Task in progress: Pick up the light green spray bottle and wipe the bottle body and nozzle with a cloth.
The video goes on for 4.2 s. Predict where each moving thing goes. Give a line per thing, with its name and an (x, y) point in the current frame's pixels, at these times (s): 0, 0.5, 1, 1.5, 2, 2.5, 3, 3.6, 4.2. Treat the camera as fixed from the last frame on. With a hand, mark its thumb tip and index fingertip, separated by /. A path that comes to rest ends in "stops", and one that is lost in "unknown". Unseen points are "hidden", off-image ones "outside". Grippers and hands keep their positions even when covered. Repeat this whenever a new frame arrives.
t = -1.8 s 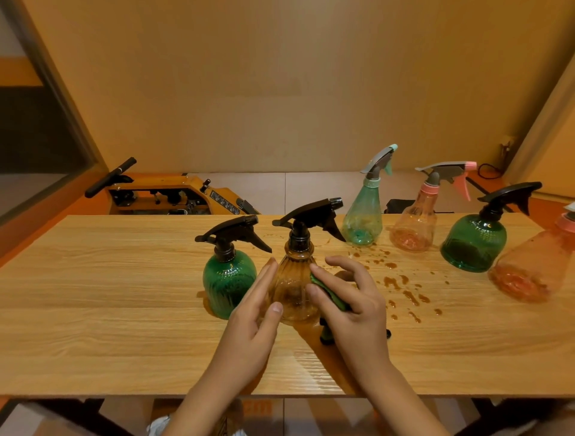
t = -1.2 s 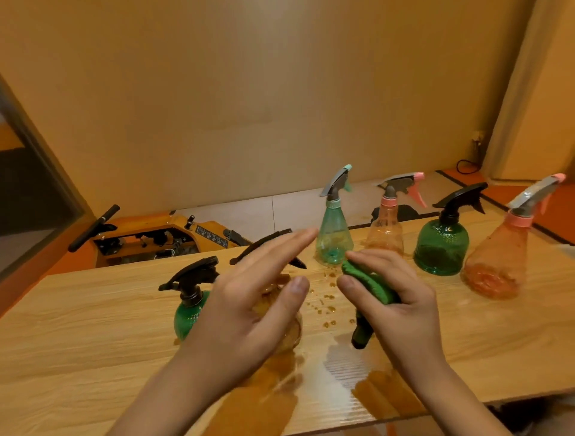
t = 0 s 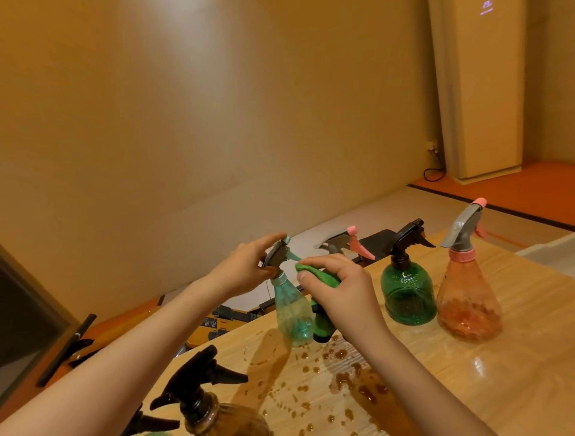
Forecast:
light green spray bottle: (290, 301) (269, 278) (205, 383) (204, 321) (276, 280) (261, 283) (259, 280) (251, 278) (267, 297)
green cloth: (323, 289) (308, 273) (264, 266) (261, 239) (306, 204) (292, 207) (297, 207) (303, 194) (298, 210)
left hand: (279, 268)/(287, 229) (237, 229)/(238, 189) (182, 272)/(183, 218) (205, 243)/(200, 222) (268, 245)/(243, 210) (253, 245)/(235, 215) (259, 248)/(243, 215) (250, 252)/(233, 219) (261, 251)/(238, 220)
right hand: (301, 272)/(298, 263) (283, 260)/(277, 248) (229, 261)/(214, 233) (240, 235)/(228, 222) (279, 210)/(273, 201) (268, 208)/(264, 199) (274, 209)/(270, 200) (276, 192)/(276, 184) (271, 214)/(272, 204)

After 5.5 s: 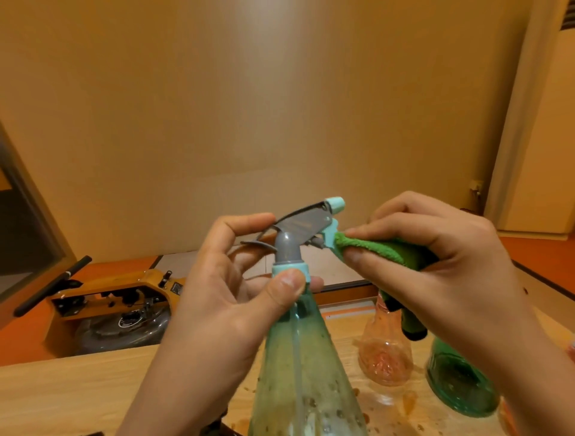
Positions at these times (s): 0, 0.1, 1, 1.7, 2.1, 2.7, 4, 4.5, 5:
light green spray bottle: (300, 340) (306, 338) (317, 335) (322, 342) (330, 341) (332, 343) (340, 337) (334, 333) (325, 328)
green cloth: (395, 256) (389, 256) (394, 250) (394, 244) (399, 250) (384, 264) (397, 254) (390, 274) (390, 267)
left hand: (307, 289)/(285, 230) (321, 286)/(294, 233) (322, 293)/(296, 227) (341, 287)/(313, 232) (338, 288)/(318, 230) (342, 291)/(322, 231) (335, 291)/(322, 217) (330, 293)/(317, 210) (329, 292)/(304, 200)
right hand: (349, 255)/(345, 243) (345, 253)/(341, 240) (343, 239)/(357, 236) (368, 226)/(363, 208) (364, 236)/(355, 218) (349, 250)/(337, 236) (357, 244)/(345, 228) (348, 265)/(336, 247) (346, 256)/(334, 244)

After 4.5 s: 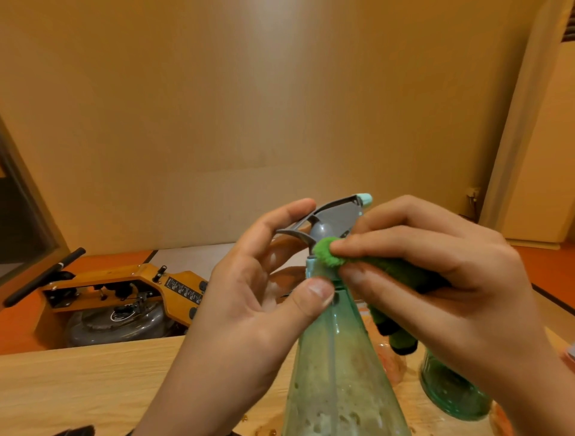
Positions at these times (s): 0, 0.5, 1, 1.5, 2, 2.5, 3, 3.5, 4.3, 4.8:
light green spray bottle: (334, 333) (326, 327) (335, 320) (330, 327) (332, 325) (358, 348) (366, 358) (365, 368) (367, 386) (343, 348)
green cloth: (392, 274) (392, 268) (392, 261) (395, 265) (396, 267) (445, 257) (459, 251) (470, 259) (466, 255) (452, 267)
left hand: (331, 292)/(321, 207) (331, 291)/(308, 196) (328, 288)/(322, 204) (330, 295)/(324, 206) (336, 298)/(326, 197) (377, 328)/(366, 212) (378, 329)/(379, 222) (388, 342)/(384, 234) (398, 352)/(396, 244) (372, 313)/(353, 202)
right hand: (350, 264)/(338, 246) (348, 255)/(337, 242) (349, 251)/(340, 236) (351, 260)/(339, 246) (352, 263)/(340, 251) (400, 243)/(383, 227) (405, 234)/(392, 220) (426, 248)/(404, 237) (418, 227)/(405, 222) (409, 251)/(388, 241)

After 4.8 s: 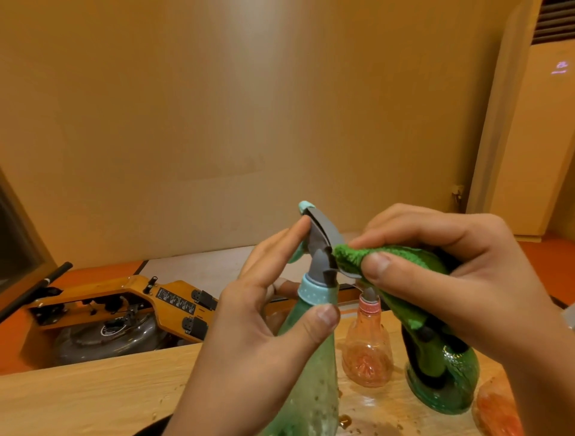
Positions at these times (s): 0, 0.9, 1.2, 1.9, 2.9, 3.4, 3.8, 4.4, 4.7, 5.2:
light green spray bottle: (316, 353) (329, 334) (331, 331) (334, 323) (327, 327) (327, 331) (330, 335) (343, 334) stops
green cloth: (409, 274) (382, 268) (381, 267) (397, 249) (390, 273) (373, 264) (379, 271) (392, 252) (397, 253) (402, 251)
left hand: (344, 319)/(322, 217) (349, 324)/(305, 215) (347, 334)/(296, 215) (352, 332)/(296, 207) (345, 326)/(297, 208) (344, 322)/(295, 207) (349, 329)/(309, 211) (376, 355)/(347, 227) (376, 362)/(350, 230) (373, 362)/(349, 228)
right hand: (372, 261)/(354, 253) (367, 228)/(365, 221) (373, 227)/(370, 215) (378, 213)/(383, 202) (348, 257)/(339, 242) (336, 258)/(327, 238) (343, 250)/(333, 240) (359, 227)/(354, 215) (362, 229)/(357, 219) (365, 225)/(358, 216)

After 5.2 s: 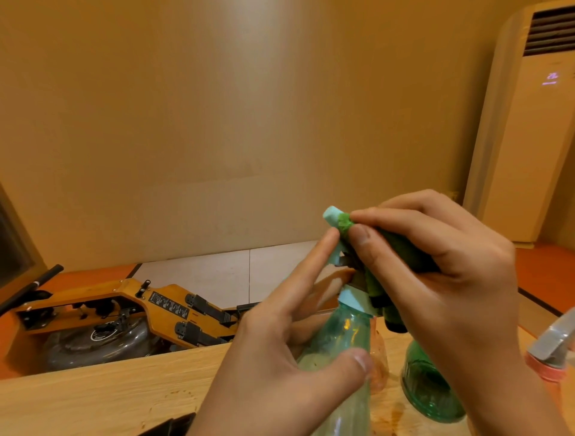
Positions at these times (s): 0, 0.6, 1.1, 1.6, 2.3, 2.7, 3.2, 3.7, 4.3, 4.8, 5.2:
light green spray bottle: (340, 340) (323, 325) (314, 314) (315, 310) (320, 310) (346, 328) (344, 330) (346, 321) (324, 321) (307, 321) (300, 321)
green cloth: (398, 257) (388, 267) (403, 251) (372, 276) (373, 268) (388, 262) (371, 279) (379, 263) (393, 276) (395, 271) (399, 285)
left hand: (369, 371)/(345, 233) (348, 347)/(316, 225) (346, 353)/(292, 211) (342, 340)/(293, 212) (343, 343)/(281, 214) (366, 362)/(340, 240) (361, 363)/(337, 238) (358, 335)/(330, 228) (346, 325)/(336, 228) (333, 317)/(340, 223) (323, 310)/(339, 220)
right hand: (361, 231)/(354, 221) (349, 247)/(342, 240) (369, 231)/(363, 226) (331, 257)/(323, 246) (337, 250)/(328, 241) (347, 241)/(340, 229) (330, 257)/(321, 247) (342, 246)/(334, 236) (350, 259)/(339, 249) (351, 255)/(341, 250) (348, 271)/(339, 266)

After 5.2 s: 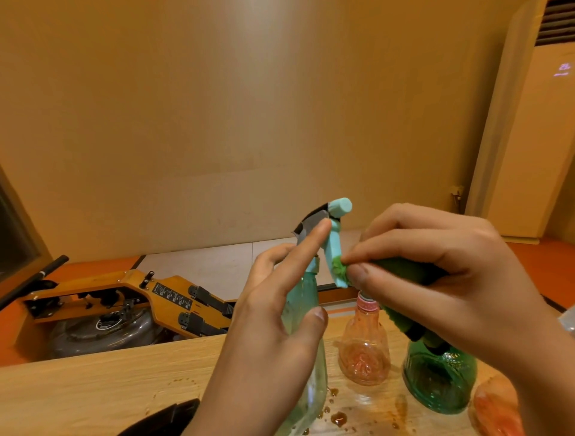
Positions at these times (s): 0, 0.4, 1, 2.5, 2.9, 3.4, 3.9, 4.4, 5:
light green spray bottle: (303, 310) (309, 309) (325, 310) (352, 320) (355, 319) (361, 321) (349, 324) (346, 321) (371, 318)
green cloth: (404, 274) (397, 262) (394, 253) (385, 257) (388, 253) (391, 256) (384, 264) (400, 271) (425, 261)
left hand: (326, 300)/(345, 207) (336, 306)/(342, 212) (348, 318)/(343, 217) (348, 328)/(332, 214) (355, 327)/(332, 211) (363, 337)/(334, 216) (362, 342)/(328, 214) (357, 337)/(319, 208) (380, 359)/(333, 219)
right hand: (353, 260)/(344, 255) (349, 246)/(341, 240) (351, 236)/(344, 226) (345, 237)/(334, 228) (349, 239)/(339, 225) (345, 241)/(340, 229) (334, 249)/(325, 238) (367, 241)/(354, 236) (396, 215)/(384, 210)

